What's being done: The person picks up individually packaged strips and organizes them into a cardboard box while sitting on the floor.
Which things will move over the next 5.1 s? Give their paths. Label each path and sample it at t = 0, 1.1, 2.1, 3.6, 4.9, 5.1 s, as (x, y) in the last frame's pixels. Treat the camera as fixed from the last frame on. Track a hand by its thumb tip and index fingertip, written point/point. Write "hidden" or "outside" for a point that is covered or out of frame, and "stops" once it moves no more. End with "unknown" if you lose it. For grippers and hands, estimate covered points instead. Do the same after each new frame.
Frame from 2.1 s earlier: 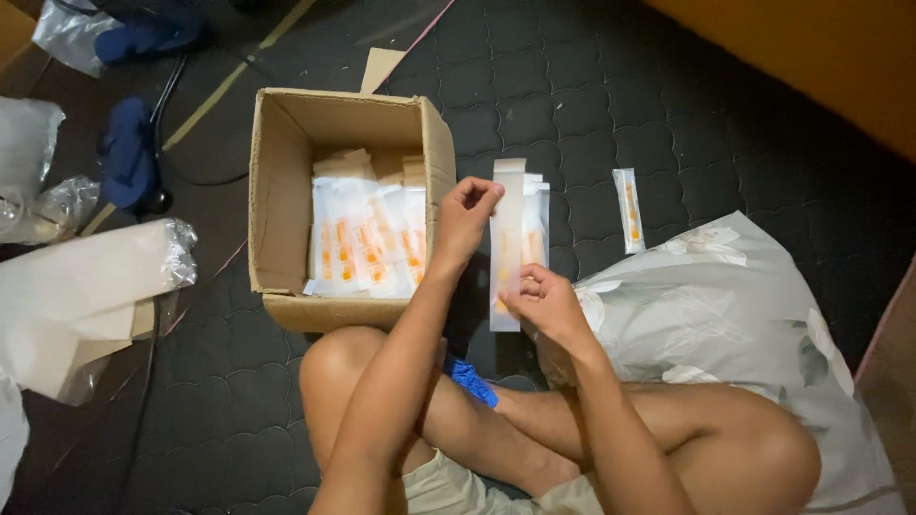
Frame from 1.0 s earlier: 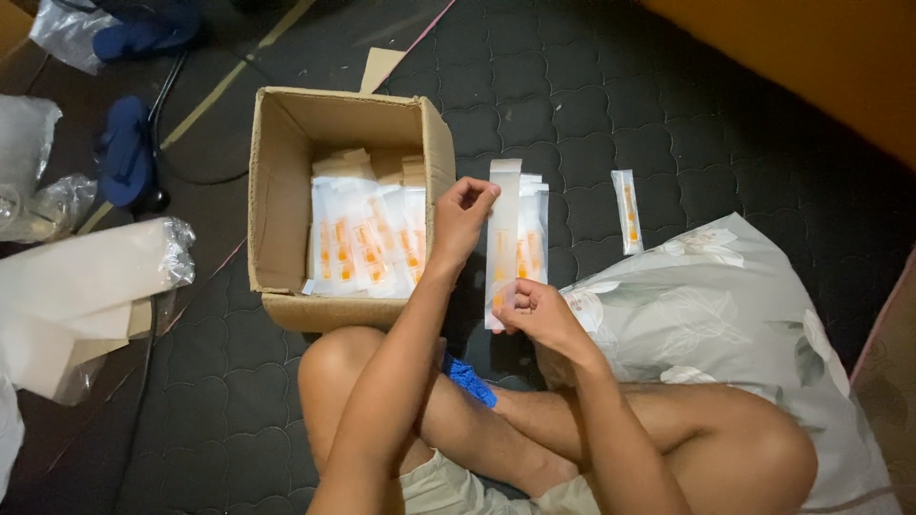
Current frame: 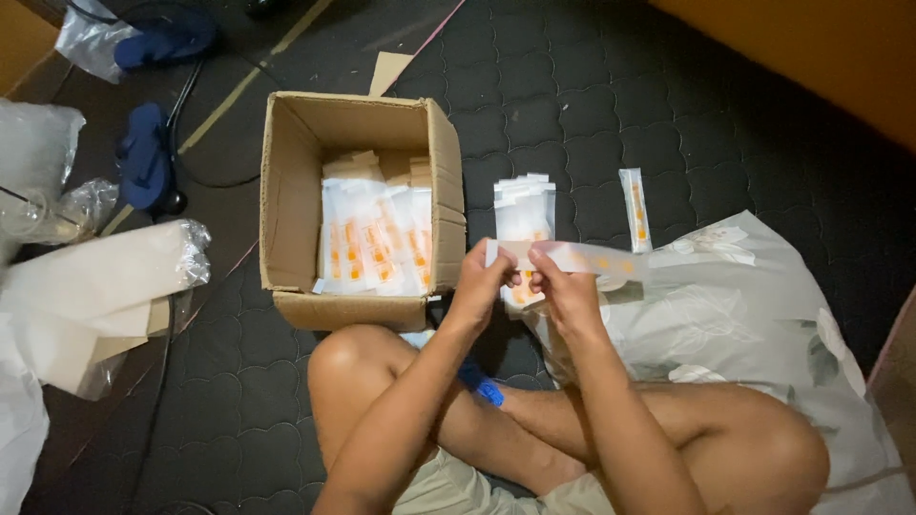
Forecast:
translucent packaging strip with orange print: (567, 259) (537, 238) (542, 300) (512, 246) (539, 269) (537, 272)
left hand: (513, 261)/(511, 259) (477, 236)/(471, 232) (527, 252)/(529, 235) (502, 184)/(500, 186) (529, 252)/(535, 242) (536, 244)/(537, 246)
right hand: (534, 254)/(540, 255) (591, 239)/(597, 236) (537, 253)/(547, 248) (515, 306)/(514, 296) (553, 260)/(539, 259) (548, 260)/(534, 260)

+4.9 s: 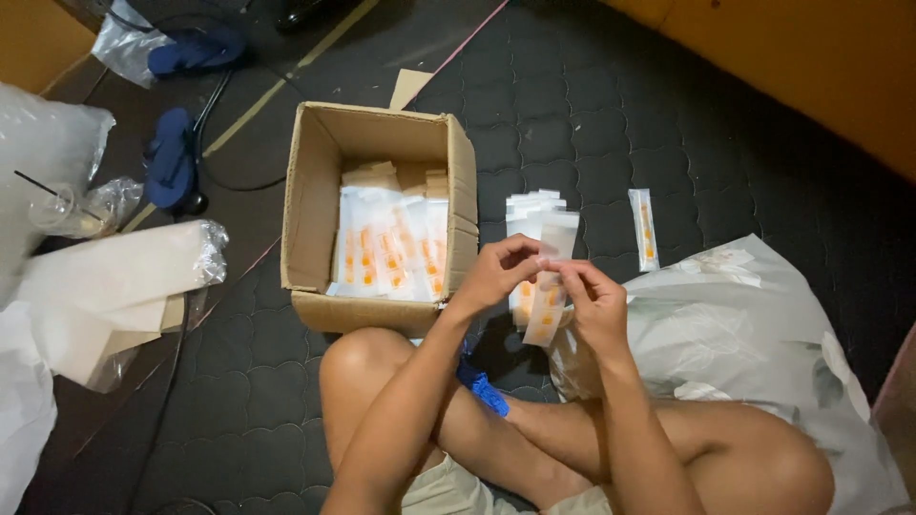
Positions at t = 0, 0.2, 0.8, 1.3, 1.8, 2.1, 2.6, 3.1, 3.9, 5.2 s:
translucent packaging strip with orange print: (551, 279) (550, 281) (520, 238) (519, 243) (513, 264) (504, 276) stops
gray floral pillow: (744, 369) (744, 369) (744, 369) (744, 369) (744, 369) (744, 369) (739, 397) (765, 408) (763, 381) (763, 381)
left hand: (541, 263)/(546, 254) (548, 255)/(549, 257) (517, 195)/(517, 198) (516, 200)/(516, 203) (513, 226)/(510, 230) (510, 236)/(500, 226) (587, 344)/(566, 312) (623, 367)/(619, 368) (433, 238)/(434, 240) (414, 203)/(413, 197)
right hand: (564, 271)/(551, 270) (560, 270)/(546, 270) (523, 302)/(514, 303) (520, 313)/(511, 317) (503, 319)/(506, 317) (498, 332)/(506, 329) (651, 324)/(686, 282) (718, 345)/(740, 340) (452, 214)/(449, 203) (459, 226)/(471, 232)

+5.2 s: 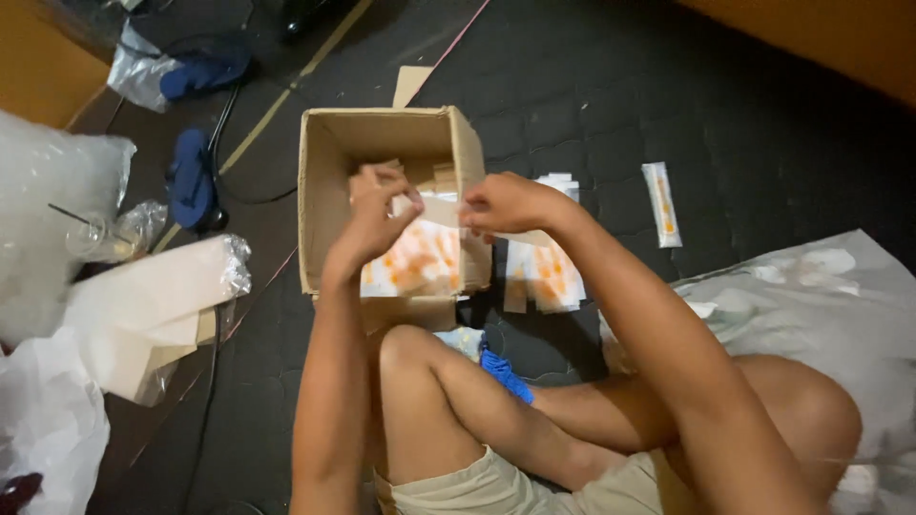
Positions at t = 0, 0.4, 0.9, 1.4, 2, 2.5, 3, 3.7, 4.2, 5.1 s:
translucent packaging strip with orange print: (469, 217) (559, 242) (586, 240) (594, 245) (607, 245) (608, 244) (609, 275) (571, 264) (566, 271) (595, 254)
left hand: (419, 207)/(418, 201) (517, 229)/(518, 223) (512, 226)/(513, 223) (523, 237)/(525, 231) (534, 237)/(532, 231) (535, 236)/(535, 232) (568, 284)/(576, 263) (566, 199)/(565, 196) (566, 210)/(564, 205) (522, 229)/(520, 225)
right hand: (465, 226)/(479, 231) (544, 241)/(543, 237) (664, 253)/(660, 241) (679, 252)/(679, 242) (689, 248)/(682, 244) (672, 253)/(678, 243) (617, 235)/(623, 225) (576, 307)/(580, 283) (570, 325)/(571, 313) (638, 272)/(646, 265)

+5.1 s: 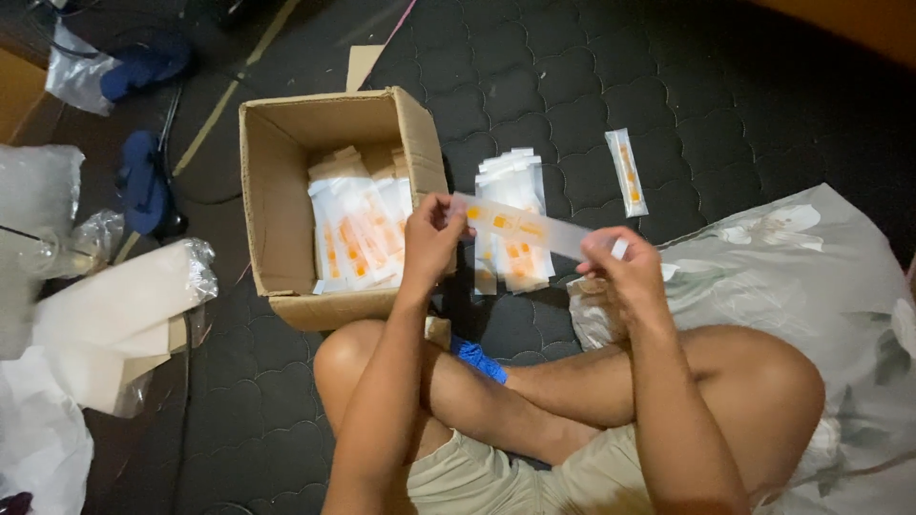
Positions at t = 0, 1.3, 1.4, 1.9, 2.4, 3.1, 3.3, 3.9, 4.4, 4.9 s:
translucent packaging strip with orange print: (540, 230) (555, 228) (556, 228) (558, 228) (561, 255) (524, 238) (518, 230) (512, 232) (509, 237) (524, 221)
left hand: (463, 211)/(462, 206) (475, 236)/(479, 231) (476, 236)/(476, 230) (474, 238)/(474, 233) (513, 300)/(529, 273) (513, 188)/(511, 185) (506, 181)/(506, 179) (502, 181)/(501, 178) (499, 184)/(498, 182) (498, 196)/(512, 189)
right hand: (584, 246)/(592, 238) (605, 228)/(610, 230) (605, 227)/(610, 229) (604, 226)/(611, 228) (569, 229)/(574, 222) (527, 280)/(532, 264) (526, 301)/(528, 286) (520, 306)/(519, 293) (512, 308)/(510, 301) (567, 203)/(525, 208)

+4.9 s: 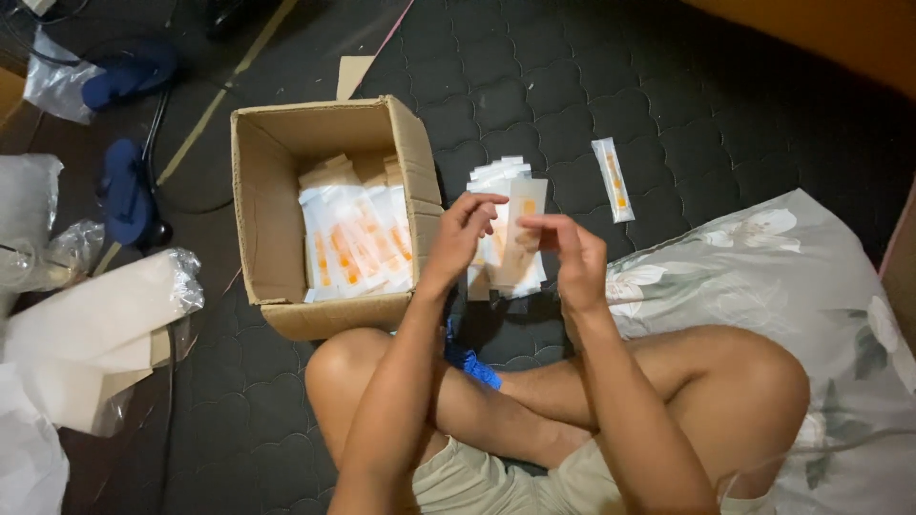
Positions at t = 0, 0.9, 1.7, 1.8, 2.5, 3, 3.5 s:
translucent packaging strip with orange print: (521, 233) (504, 254) (508, 252) (516, 250) (549, 260) (538, 245) (542, 243)
left hand: (492, 208)/(506, 201) (490, 191)/(494, 192) (488, 192)/(492, 193) (483, 192)/(484, 193) (486, 264)/(489, 268) (458, 248)/(465, 245) (463, 243)/(471, 240)
right hand: (563, 217)/(521, 221) (524, 306)/(514, 308) (527, 305)/(527, 300) (539, 302)/(547, 296) (501, 260)/(507, 264) (581, 244)/(585, 243) (588, 245)/(593, 243)

